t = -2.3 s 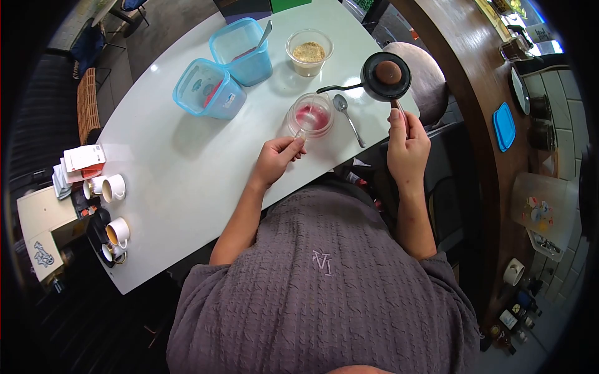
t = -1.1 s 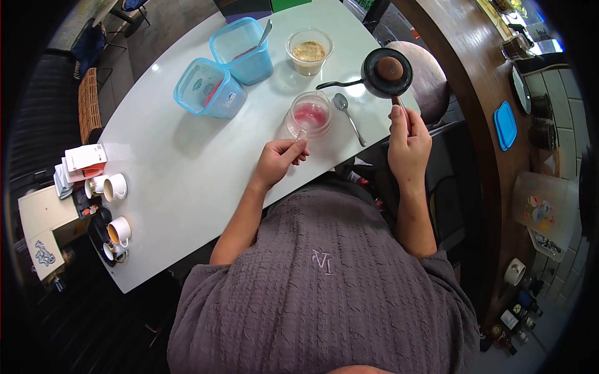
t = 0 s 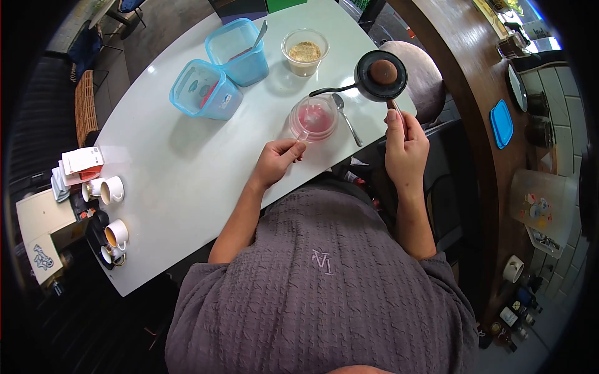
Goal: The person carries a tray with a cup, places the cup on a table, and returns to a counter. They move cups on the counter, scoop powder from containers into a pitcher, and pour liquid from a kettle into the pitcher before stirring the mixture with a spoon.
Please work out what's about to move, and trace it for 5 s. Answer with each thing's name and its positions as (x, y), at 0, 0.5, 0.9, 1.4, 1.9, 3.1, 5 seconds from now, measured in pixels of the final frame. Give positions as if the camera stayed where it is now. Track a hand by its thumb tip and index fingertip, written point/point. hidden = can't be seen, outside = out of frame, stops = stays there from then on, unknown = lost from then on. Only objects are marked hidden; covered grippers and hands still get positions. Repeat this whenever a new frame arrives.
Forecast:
clear glass pitcher: (314, 119) (298, 114) (307, 114) (304, 117) (306, 121) (304, 122) hidden
small metal spoon: (344, 117) (344, 117) (344, 117) (344, 117) (344, 117) (344, 117) (312, 113)
left hand: (303, 144)/(304, 152) (290, 140)/(294, 147) (296, 138)/(300, 149) (294, 140)/(298, 151) stops
right hand: (392, 110)/(388, 115) (390, 110)/(386, 117) (388, 111)/(383, 118) (403, 102)/(392, 112) (392, 104)/(383, 115) (354, 139)/(363, 140) (319, 106)/(318, 101)

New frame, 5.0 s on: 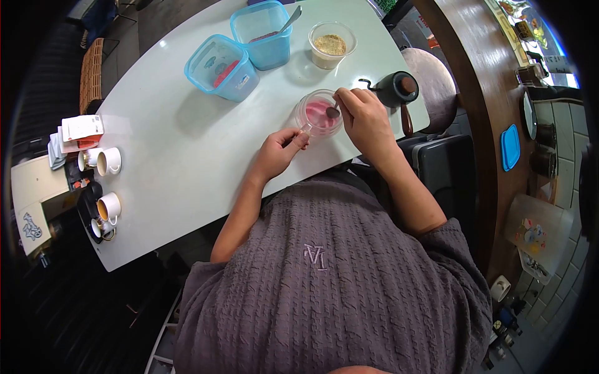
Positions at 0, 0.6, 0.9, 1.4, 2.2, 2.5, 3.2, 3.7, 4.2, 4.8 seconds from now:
small metal spoon: (337, 108) (327, 115) (333, 104) (324, 114) (330, 116) (333, 113) (333, 109) (317, 114) (318, 101) (323, 103)
right hand: (341, 102)/(341, 96) (337, 109)/(335, 101) (339, 103)/(339, 96) (336, 111)/(334, 104) (338, 112)/(337, 103) (336, 108)/(335, 99) (335, 103)/(335, 97) (328, 112)/(327, 105) (327, 108)/(324, 99) (328, 104)/(325, 97)

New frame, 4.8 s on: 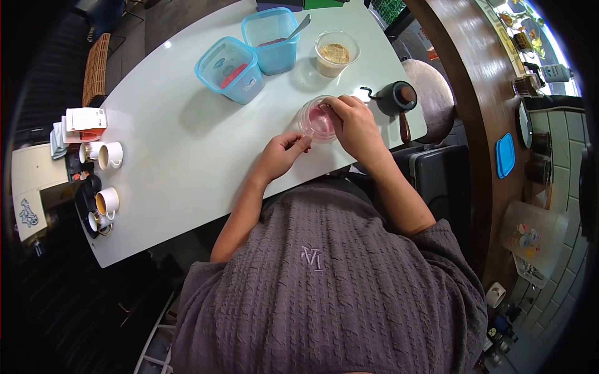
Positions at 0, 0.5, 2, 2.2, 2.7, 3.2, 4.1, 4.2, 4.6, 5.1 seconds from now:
small metal spoon: (327, 108) (330, 108) (318, 112) (330, 121) (323, 122) (316, 117) (328, 111) (321, 115) (331, 109) (335, 117)
right hand: (330, 109)/(328, 103) (333, 111)/(330, 103) (329, 115)/(324, 108) (335, 117)/(331, 112) (330, 124)/(325, 118) (328, 120)/(323, 112) (333, 114)/(331, 108) (328, 117)/(324, 108) (335, 113)/(333, 107) (346, 128)/(341, 117)

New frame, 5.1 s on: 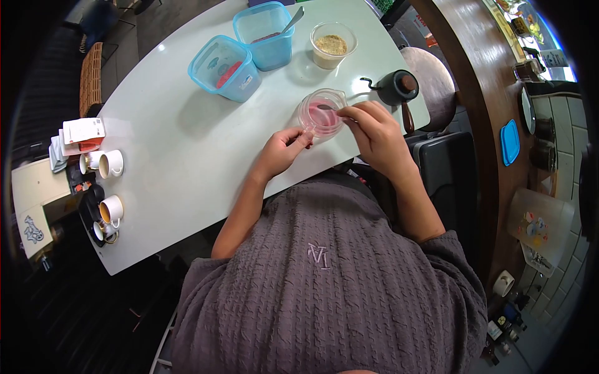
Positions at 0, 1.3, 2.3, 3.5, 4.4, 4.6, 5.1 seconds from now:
clear glass pitcher: (322, 113) (324, 113) (325, 114) (303, 111) (262, 118) (260, 117) (260, 111)
small metal spoon: (336, 110) (375, 121) (366, 110) (363, 108) (357, 111) stops
long metal spoon: (291, 23) (291, 23) (291, 23) (291, 23) (283, 24) (289, 19) (304, 6)
left hand: (311, 132)/(312, 140) (312, 133)/(312, 143) (311, 132)/(312, 141) (281, 127)/(281, 141) (243, 142)/(246, 157) (241, 141)/(243, 157) (238, 135)/(243, 148)
right hand: (348, 121)/(342, 111) (391, 135)/(387, 129) (373, 124)/(376, 125) (365, 118)/(370, 113) (289, 2)/(292, 9) outside/(304, 3) outside

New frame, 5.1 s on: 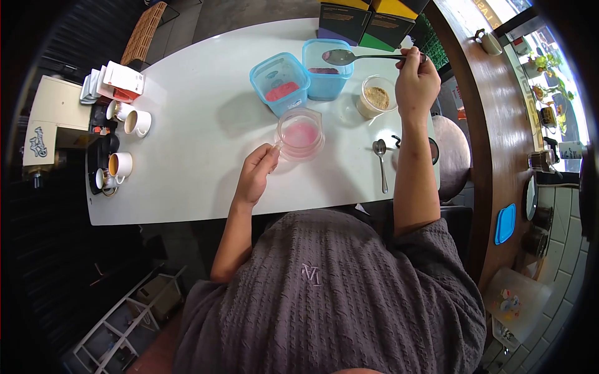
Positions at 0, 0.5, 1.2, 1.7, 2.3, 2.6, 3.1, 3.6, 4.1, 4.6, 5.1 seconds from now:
clear glass pitcher: (300, 135) (308, 130) (319, 133) (318, 126) (299, 146) (294, 149) (295, 146) (296, 141) (311, 133) (326, 133) (320, 141)
long metal spoon: (370, 57) (375, 76) (378, 118) (384, 115) (348, 62) (335, 66) (340, 65) (366, 59) (379, 103) (394, 130) (395, 96)
left hand: (274, 148)/(274, 161) (284, 142)/(282, 155) (291, 137)/(286, 153) (292, 137)/(286, 151) (275, 157)/(272, 173) (271, 159)/(267, 175) (272, 157)/(269, 173) (271, 151)/(269, 166) (285, 140)/(280, 156) (301, 141)/(293, 155) (294, 149)/(287, 164)
right hand: (413, 48)/(402, 53) (437, 75)/(420, 76) (434, 134)/(420, 125) (442, 144)/(430, 130) (368, 51)/(368, 52) (350, 48)/(352, 52) (361, 50)/(360, 58) (402, 53)/(395, 57) (436, 114)/(421, 108) (447, 169)/(437, 153) (442, 121)/(430, 111)

